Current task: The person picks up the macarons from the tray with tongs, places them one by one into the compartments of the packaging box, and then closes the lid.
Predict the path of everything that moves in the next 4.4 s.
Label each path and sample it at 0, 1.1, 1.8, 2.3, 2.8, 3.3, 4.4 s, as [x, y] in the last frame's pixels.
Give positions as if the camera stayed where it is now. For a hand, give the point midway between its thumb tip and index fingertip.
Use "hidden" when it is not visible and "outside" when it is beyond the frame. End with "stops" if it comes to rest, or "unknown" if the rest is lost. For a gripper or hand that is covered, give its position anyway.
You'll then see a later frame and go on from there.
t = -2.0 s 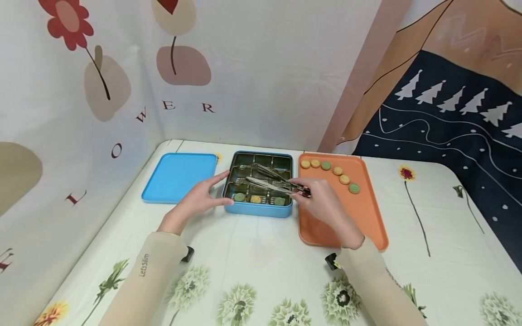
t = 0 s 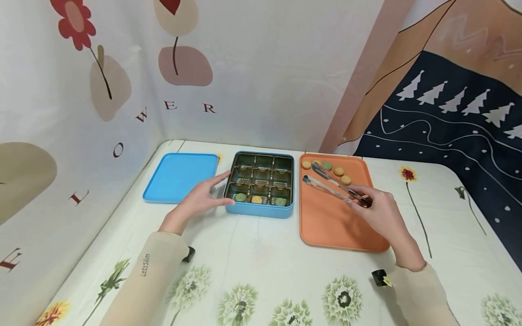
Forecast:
metal tongs: [336, 187] [357, 188] [363, 189] [369, 191] [374, 194] [376, 196] [374, 200]
right hand: [341, 196] [362, 197] [368, 199] [374, 201] [378, 204] [380, 206] [380, 211]

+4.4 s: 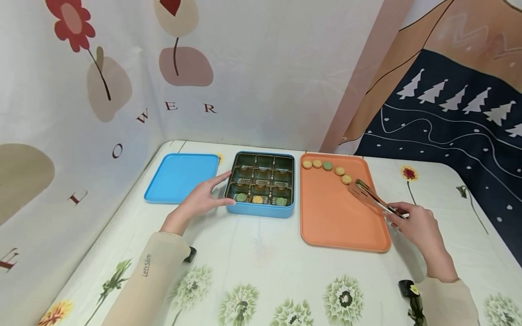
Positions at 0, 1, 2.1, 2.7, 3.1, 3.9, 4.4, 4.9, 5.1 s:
metal tongs: [375, 199] [373, 197] [342, 183] [319, 178] [309, 180] [319, 175] [347, 174] [360, 183] [363, 185]
green macaron: [359, 189] [356, 186] [322, 171] [298, 168] [288, 171] [280, 185] stops
right hand: [381, 211] [380, 208] [348, 192] [323, 187] [311, 187] [323, 185] [350, 185] [364, 194] [368, 198]

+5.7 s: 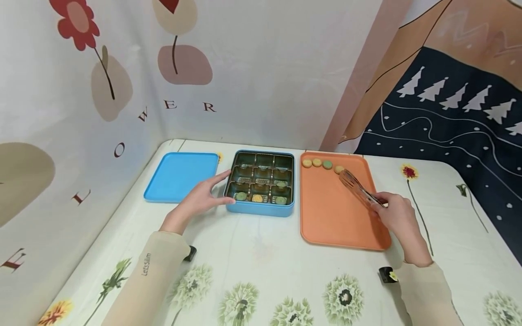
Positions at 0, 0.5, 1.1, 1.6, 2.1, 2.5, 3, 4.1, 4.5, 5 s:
metal tongs: [361, 188] [360, 187] [350, 183] [340, 179] [326, 175] [314, 174] [302, 175] [289, 180] [289, 180] [284, 179]
yellow macaron: [347, 178] [344, 175] [335, 170] [324, 166] [309, 163] [297, 162] [285, 163] [272, 168] [271, 170] [265, 168]
right hand: [365, 200] [362, 197] [354, 193] [344, 189] [331, 186] [318, 184] [305, 184] [291, 188] [291, 188] [287, 186]

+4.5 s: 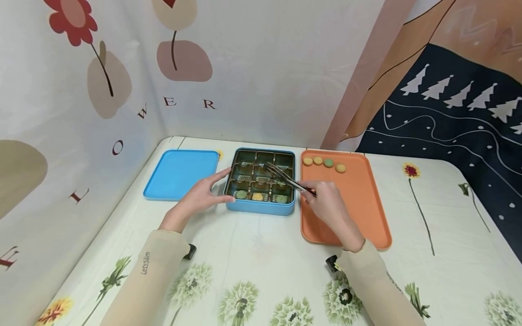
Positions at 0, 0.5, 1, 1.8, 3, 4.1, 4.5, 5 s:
metal tongs: [290, 179] [284, 178] [284, 177] [301, 170] [344, 172] [357, 175] stops
yellow macaron: [272, 168] [265, 167] [261, 181] stops
right hand: [291, 187] [288, 185] [287, 185] [303, 180] [348, 183] [360, 186] stops

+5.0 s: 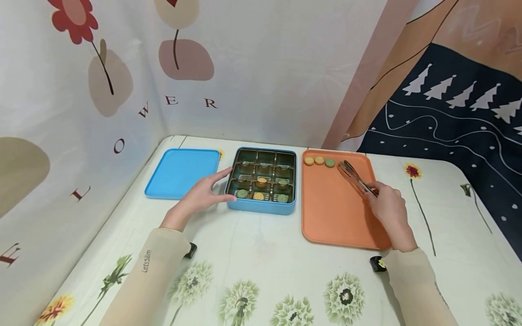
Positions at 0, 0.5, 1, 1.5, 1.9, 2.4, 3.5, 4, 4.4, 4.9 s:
metal tongs: [358, 178] [357, 178] [348, 177] [335, 175] [322, 171] [298, 171] [275, 175] [272, 174] [266, 173] [275, 166]
yellow macaron: [344, 168] [343, 168] [333, 165] [317, 163] [304, 160] [279, 159] [255, 166] [253, 164] [247, 165] [246, 178]
right hand: [361, 190] [361, 190] [352, 188] [340, 185] [326, 182] [302, 180] [278, 181] [276, 181] [270, 180] [279, 174]

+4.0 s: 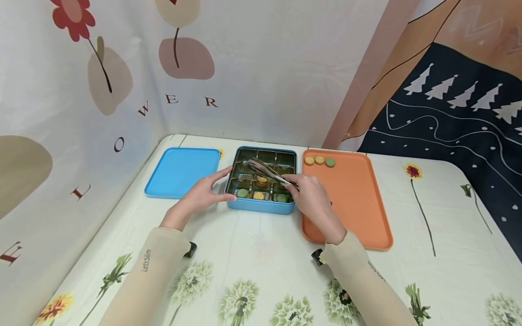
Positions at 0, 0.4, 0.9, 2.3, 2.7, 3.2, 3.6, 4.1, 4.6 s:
metal tongs: [272, 174] [266, 172] [275, 166] [340, 167] [345, 170] [348, 170] [347, 172] [347, 173] [346, 169]
yellow macaron: [253, 164] [247, 164] [246, 177] stops
right hand: [276, 181] [270, 180] [279, 174] [341, 175] [347, 178] [349, 179] [348, 183] [349, 184] [348, 179]

